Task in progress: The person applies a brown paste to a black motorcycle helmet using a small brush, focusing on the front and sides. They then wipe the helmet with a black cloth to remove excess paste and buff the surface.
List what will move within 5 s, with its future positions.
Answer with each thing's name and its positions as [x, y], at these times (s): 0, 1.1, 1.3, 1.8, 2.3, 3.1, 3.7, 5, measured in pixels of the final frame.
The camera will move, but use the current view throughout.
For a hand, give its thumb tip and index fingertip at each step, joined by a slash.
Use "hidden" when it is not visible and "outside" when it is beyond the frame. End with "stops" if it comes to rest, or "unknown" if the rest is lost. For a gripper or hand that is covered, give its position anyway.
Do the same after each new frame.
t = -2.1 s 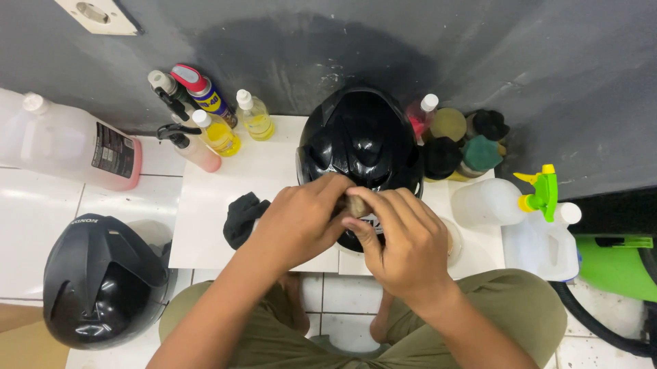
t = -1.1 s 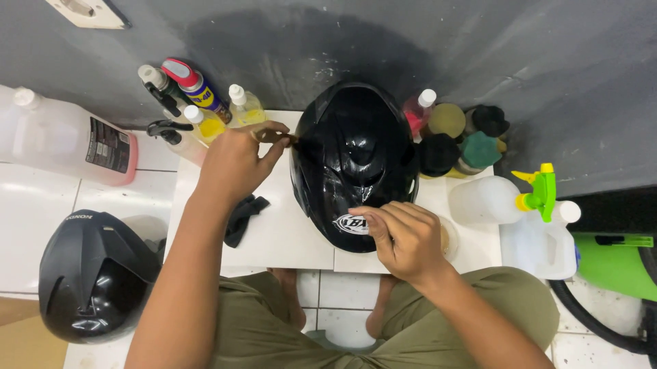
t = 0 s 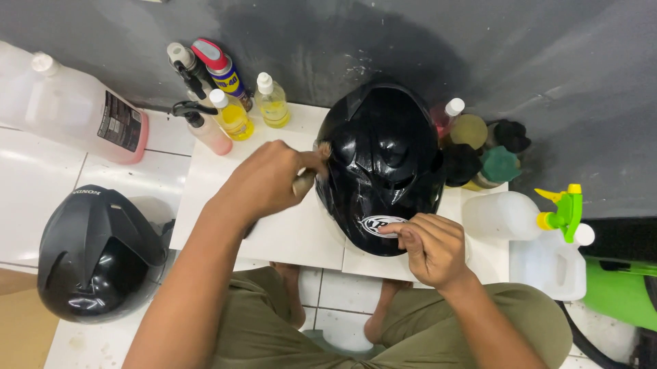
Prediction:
small wooden-handled brush: [306, 179] [300, 150] [305, 152] [307, 162] [304, 165] [316, 188] [327, 191] [373, 204]
left hand: [308, 177]/[320, 173] [323, 157]/[330, 152] [315, 158]/[321, 152] [315, 167]/[322, 162] [312, 167]/[319, 163] [334, 194]/[337, 192] [338, 197]/[341, 194] [355, 211]/[358, 197]
right hand: [410, 228]/[382, 232] [410, 235]/[385, 238] [407, 235]/[385, 238] [406, 234]/[384, 237] [406, 236]/[383, 239] [405, 235]/[383, 238] [406, 236]/[382, 239] [382, 272]/[396, 211]

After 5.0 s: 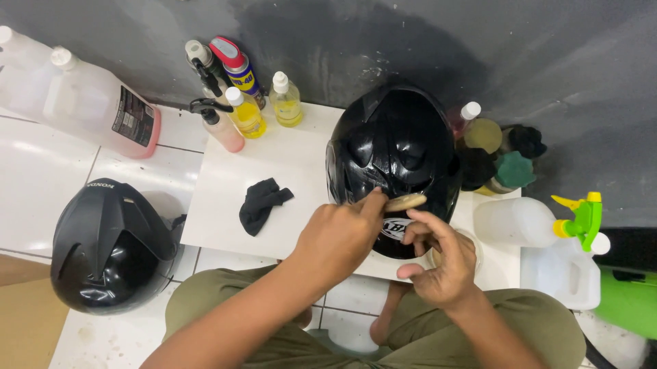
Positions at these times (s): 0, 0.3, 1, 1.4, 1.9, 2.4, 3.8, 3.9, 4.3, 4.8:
small wooden-handled brush: [391, 205] [406, 220] [450, 232] [540, 255] [535, 257] [502, 262] [498, 256] [507, 257] [532, 251] [532, 251]
black cloth: [262, 204] [262, 204] [262, 204] [262, 204] [262, 204] [262, 204] [262, 204] [262, 204] [262, 204] [242, 196]
left hand: [373, 211]/[376, 198] [375, 219]/[391, 208] [329, 183]/[324, 162] [340, 174]/[333, 155] [339, 158]/[328, 140] [322, 155]/[308, 140] [319, 152]/[300, 137] [313, 159]/[295, 143] [275, 165]/[256, 146] [243, 174]/[232, 151]
right hand: [401, 274]/[415, 213] [418, 223]/[418, 214] [489, 229]/[466, 235] [572, 254]/[539, 256] [515, 254]/[511, 251] [492, 261]/[479, 252] [472, 273]/[477, 256] [459, 276]/[475, 268] [349, 284]/[369, 274] [259, 212]/[271, 188]

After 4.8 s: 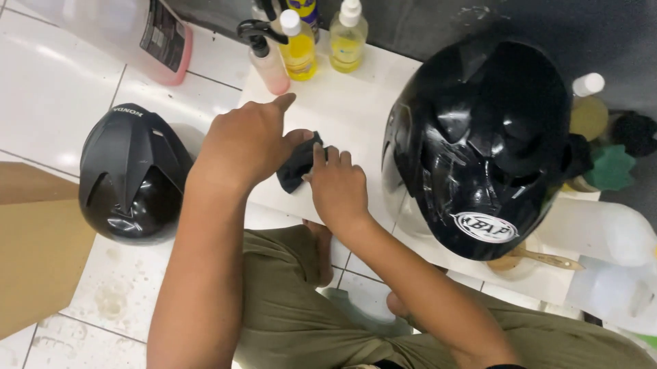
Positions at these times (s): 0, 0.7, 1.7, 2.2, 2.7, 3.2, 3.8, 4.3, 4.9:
black cloth: [299, 164] [327, 169] [566, 209] [555, 193] [553, 204] [559, 198] [551, 210] [545, 211] [516, 226]
left hand: [300, 134]/[287, 103] [329, 132]/[311, 93] [424, 196]/[491, 134] [425, 194]/[490, 126] [423, 198]/[470, 143] [425, 198]/[472, 147] [424, 201]/[475, 146] stops
right hand: [306, 176]/[321, 150] [344, 183]/[334, 150] [587, 212]/[601, 188] [580, 196]/[591, 172] [575, 205]/[591, 183] [584, 199]/[599, 179] [569, 208]/[590, 190] [569, 214]/[588, 195] [537, 230]/[557, 211]

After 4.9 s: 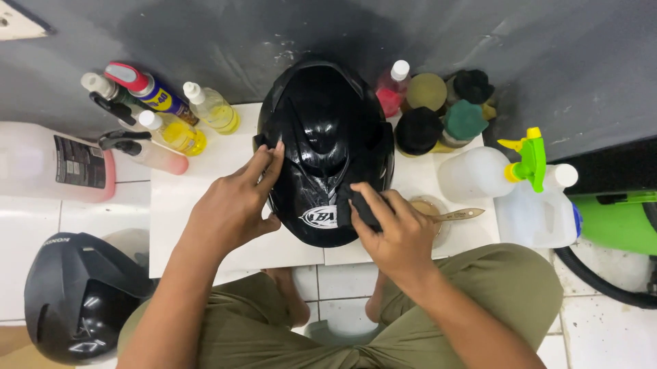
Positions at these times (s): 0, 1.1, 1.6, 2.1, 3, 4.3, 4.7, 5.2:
black cloth: [355, 207] [365, 191] [369, 187] [368, 188] [376, 177] [395, 141] [397, 144] [403, 137]
right hand: [355, 205]/[352, 185] [360, 187]/[362, 168] [364, 186]/[367, 167] [363, 186]/[368, 163] [371, 171]/[376, 153] [400, 143]/[389, 117] [404, 149]/[386, 123] [409, 144]/[398, 119]

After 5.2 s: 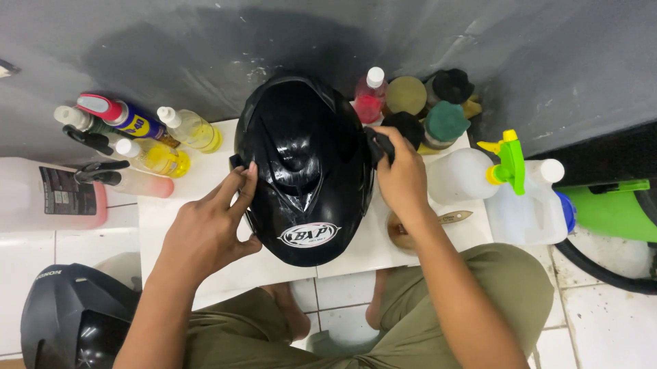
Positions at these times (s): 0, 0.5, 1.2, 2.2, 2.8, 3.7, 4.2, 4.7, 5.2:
black cloth: [379, 147] [381, 153] [377, 175] [381, 163] [379, 172] [388, 176] [382, 172] [376, 172] [361, 202]
left hand: [247, 237]/[254, 175] [250, 239]/[258, 177] [259, 234]/[253, 174] [254, 239]/[251, 176] [249, 244]/[255, 182] [259, 243]/[260, 180] stops
right hand: [386, 153]/[372, 130] [387, 161]/[378, 135] [382, 180]/[376, 164] [384, 163]/[376, 146] [384, 175]/[371, 152] [386, 170]/[381, 155] [389, 177]/[383, 162] [380, 172]/[371, 152] [354, 192]/[353, 180]

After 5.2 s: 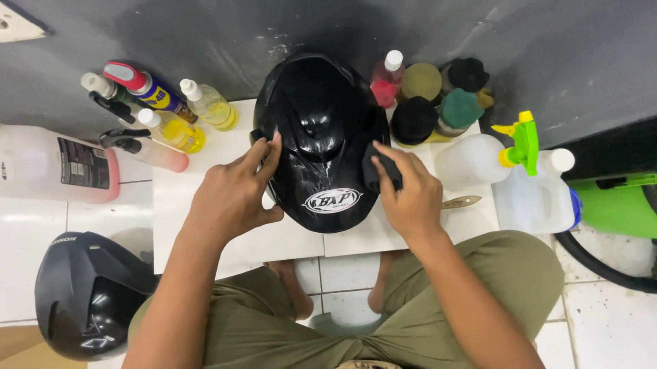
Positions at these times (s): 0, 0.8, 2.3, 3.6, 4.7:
black cloth: [380, 168] [366, 189] [361, 184] [356, 181] [364, 165]
right hand: [373, 159]/[373, 146] [364, 185]/[361, 169] [354, 178]/[354, 161] [350, 173]/[350, 159] [352, 157]/[355, 144]

